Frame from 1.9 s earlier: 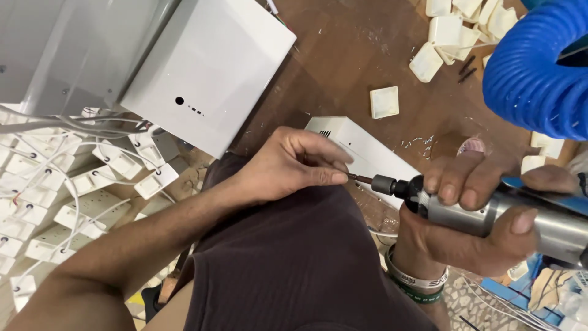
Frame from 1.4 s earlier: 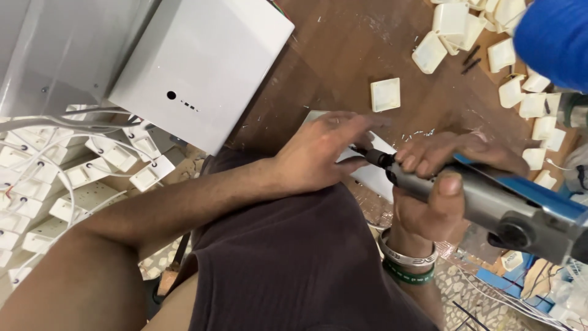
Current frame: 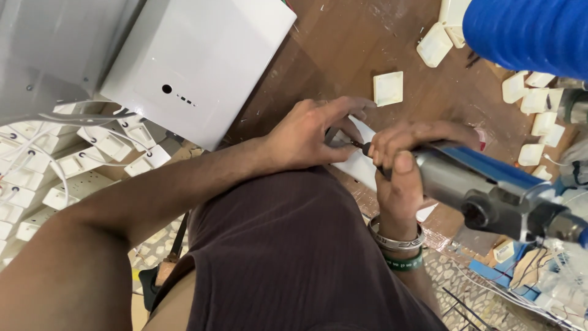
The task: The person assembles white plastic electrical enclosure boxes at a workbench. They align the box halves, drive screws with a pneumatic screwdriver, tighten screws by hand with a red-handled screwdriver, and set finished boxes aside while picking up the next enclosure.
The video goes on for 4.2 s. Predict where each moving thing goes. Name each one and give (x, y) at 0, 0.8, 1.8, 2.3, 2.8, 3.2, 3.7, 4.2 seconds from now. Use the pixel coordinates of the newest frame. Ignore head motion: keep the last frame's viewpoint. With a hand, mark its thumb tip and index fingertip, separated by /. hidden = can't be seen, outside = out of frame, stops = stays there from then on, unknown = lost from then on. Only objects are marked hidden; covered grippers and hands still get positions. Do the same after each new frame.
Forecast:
silver pneumatic screwdriver: (464, 184) (457, 207) (442, 206) (451, 204) (424, 181) (467, 192) (395, 152) (391, 156)
blue coiled air hose: (528, 37) (511, 60) (491, 57) (509, 66) outside outside (381, 36) (373, 67)
white enclosure box with cord: (366, 164) (351, 161) (341, 159) (349, 162) (384, 151) (456, 186) (464, 204) (464, 204)
dark screwdriver bit: (356, 143) (348, 145) (342, 147) (350, 149) hidden hidden hidden (476, 108)
left hand: (349, 153)/(370, 104) (349, 156)/(370, 103) (344, 157)/(364, 104) (347, 158)/(370, 107) (351, 148)/(378, 105) (369, 129)/(390, 103) (474, 97)/(468, 112) (458, 116)/(455, 131)
right hand: (399, 153)/(428, 131) (407, 166)/(425, 160) (397, 164)/(420, 152) (407, 164)/(426, 157) (383, 142)/(398, 133) (440, 155)/(475, 138) (397, 155)/(390, 139) (430, 169)/(450, 163)

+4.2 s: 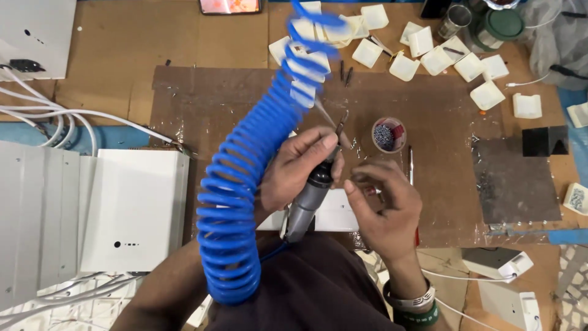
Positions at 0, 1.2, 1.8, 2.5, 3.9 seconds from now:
silver pneumatic screwdriver: (311, 195) (316, 206) (308, 204) (307, 197) (306, 202)
blue coiled air hose: (248, 156) (256, 164) (237, 163) (243, 165) (253, 142)
dark screwdriver bit: (341, 126) hidden (349, 135) (333, 128) hidden
dark screwdriver bit: (342, 70) (342, 70) (342, 70) (342, 70) (360, 70)
left hand: (330, 141)/(347, 147) (339, 158)/(353, 164) (332, 154)/(347, 162) (320, 136)/(327, 158) (321, 146)/(332, 158)
right hand: (351, 184)/(361, 170) (350, 132)/(328, 130) (351, 136)/(318, 137) (341, 128)/(318, 130) (352, 77)/(369, 76)

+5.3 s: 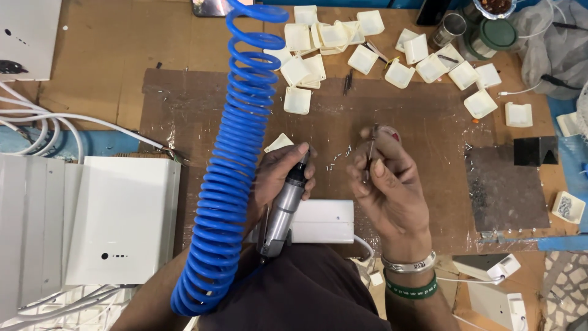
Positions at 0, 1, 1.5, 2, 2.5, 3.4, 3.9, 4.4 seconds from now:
silver pneumatic screwdriver: (286, 202) (285, 206) (284, 212) (285, 214) (286, 217) (318, 175) (367, 187) (434, 204)
blue coiled air hose: (231, 165) (231, 173) (223, 180) (226, 181) (225, 179) (232, 155) (343, 158) (259, 123)
dark screwdriver bit: (371, 152) (373, 145) (329, 135) (308, 142) (305, 156) (294, 115) hidden hidden
left hand: (305, 146)/(312, 162) (299, 149)/(310, 160) (300, 154)/(312, 165) (299, 157)/(314, 170) (300, 160)/(316, 174) (304, 110)/(316, 120) (332, 157)/(345, 158) (336, 188)/(360, 200)
right hand: (380, 166)/(370, 134) (377, 154)/(374, 136) (332, 139)/(334, 129) (317, 126)/(312, 135) (311, 148)/(305, 155) (302, 194)/(327, 162) (436, 177)/(418, 152) (418, 244)/(389, 193)

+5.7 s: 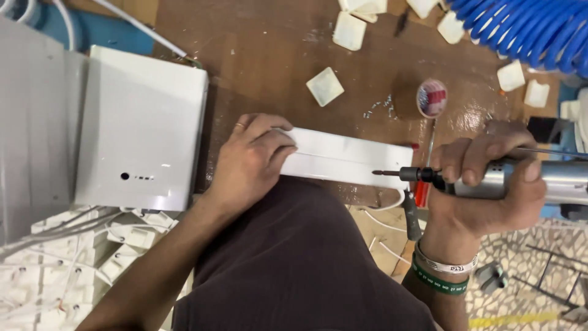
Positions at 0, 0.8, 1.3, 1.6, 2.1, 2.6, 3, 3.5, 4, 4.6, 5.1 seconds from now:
silver pneumatic screwdriver: (510, 179) (501, 159) (478, 149) (463, 160) stops
blue coiled air hose: (524, 32) outside outside outside stops
red-handled screwdriver: (424, 175) (424, 175) (424, 175) (470, 163) (532, 191) (355, 213) (279, 228) (263, 198) (367, 171) (468, 145) hidden
white enclosure box with cord: (331, 158) (323, 162) (349, 153) (349, 153) (348, 150) (325, 154) (323, 153) (322, 160) (322, 151) (314, 130) hidden
dark screwdriver bit: (386, 173) (453, 195) (480, 204) hidden hidden hidden hidden hidden hidden hidden hidden
left hand: (292, 149)/(289, 144) (344, 146)/(338, 134) (308, 119)/(303, 109) (266, 98)/(261, 91) (294, 138)/(297, 120) (295, 137)/(299, 124) (293, 140)/(299, 127) (294, 149)/(296, 141) (294, 141)/(287, 130) (245, 124)/(251, 120) (254, 67)/(256, 42)
right hand: (536, 165)/(486, 169) (472, 151)/(502, 148) (433, 155)/(462, 147) (422, 170)/(428, 155) (529, 168)/(513, 151) (559, 213)/(451, 169) (456, 201)/(412, 185) (485, 156)/(383, 151) (336, 144)/(368, 112) (392, 152)/(417, 135) unknown

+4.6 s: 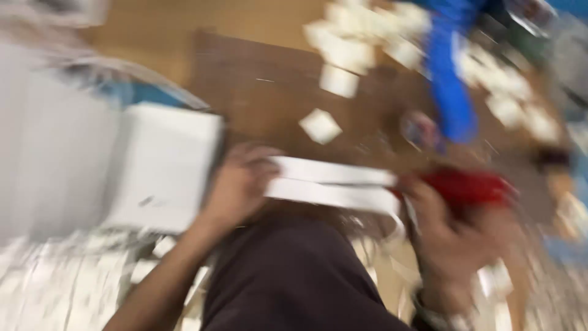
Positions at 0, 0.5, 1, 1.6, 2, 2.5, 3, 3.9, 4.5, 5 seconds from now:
red-handled screwdriver: (427, 187) hidden hidden (395, 139) (368, 149) (380, 156) (281, 152) (354, 146) (394, 160) (355, 183)
white enclosure box with cord: (322, 184) hidden hidden (339, 168) (341, 168) (335, 171) (338, 169) (336, 174) (363, 193) (349, 199)
left hand: (267, 179)/(272, 176) (280, 136)/(283, 117) (324, 165)/(326, 156) (309, 162)/(313, 150) (312, 167)/(315, 155) (308, 171)/(312, 160) (311, 170)/(316, 158) (308, 170)/(313, 158) (330, 180)/(334, 166) (342, 193)/(349, 184)

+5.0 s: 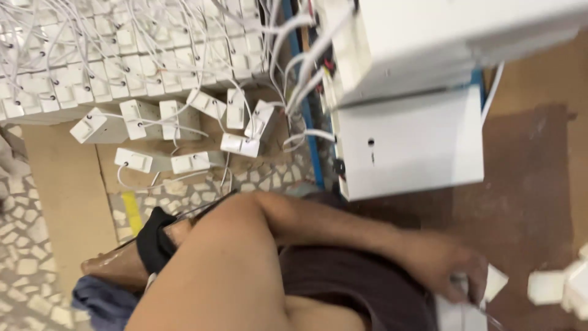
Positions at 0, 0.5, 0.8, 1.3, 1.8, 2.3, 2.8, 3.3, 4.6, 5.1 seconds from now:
red-handled screwdriver: (492, 319) outside outside outside outside outside outside outside outside hidden
white enclosure box with cord: (459, 313) outside (494, 304) (498, 294) (502, 295) outside stops
left hand: (463, 304)/(475, 305) (461, 288)/(479, 286) (472, 267)/(483, 263) (472, 253)/(484, 252) (474, 253)/(478, 247) (487, 213)/(497, 208) (451, 195)/(467, 186) (523, 259)/(533, 255) (504, 303)/(508, 295) (511, 299)/(511, 297)
right hand: (474, 240)/(447, 228) outside outside outside outside outside outside outside outside outside

